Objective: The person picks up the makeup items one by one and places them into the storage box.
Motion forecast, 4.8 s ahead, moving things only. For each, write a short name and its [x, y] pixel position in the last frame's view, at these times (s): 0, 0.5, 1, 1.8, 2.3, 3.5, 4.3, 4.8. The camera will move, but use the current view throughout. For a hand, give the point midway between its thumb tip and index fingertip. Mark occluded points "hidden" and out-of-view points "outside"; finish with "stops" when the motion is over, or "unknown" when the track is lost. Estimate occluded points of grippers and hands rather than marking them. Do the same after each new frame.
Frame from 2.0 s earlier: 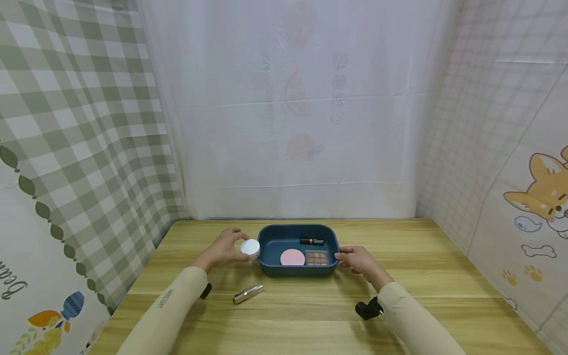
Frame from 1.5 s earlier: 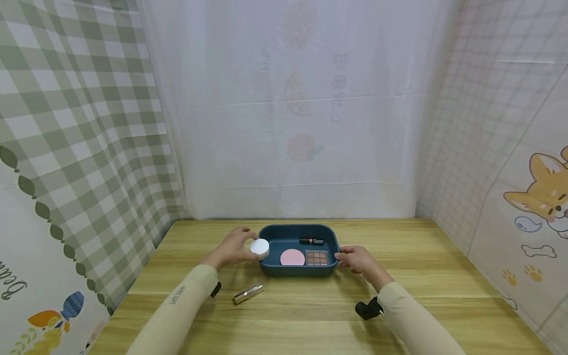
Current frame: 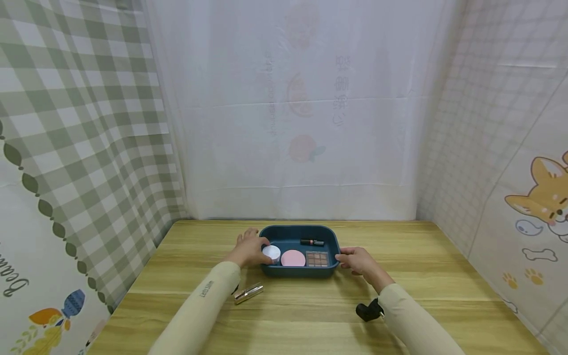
left hand: [276, 257] [276, 261] [276, 262] [279, 256] [275, 255] [249, 268] [255, 287] [252, 298]

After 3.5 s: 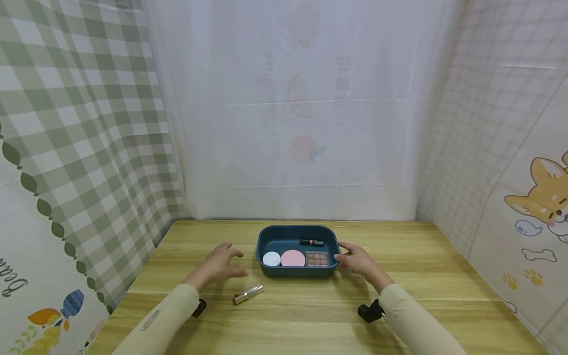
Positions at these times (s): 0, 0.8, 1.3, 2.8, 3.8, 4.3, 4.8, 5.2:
silver lipstick tube with clear cap: [248, 294] [248, 294] [249, 294] [243, 284] [267, 246] [278, 241] [287, 242] [292, 243]
left hand: [249, 268] [255, 287] [251, 298] [243, 288] [269, 252] [279, 246] [288, 246] [293, 248]

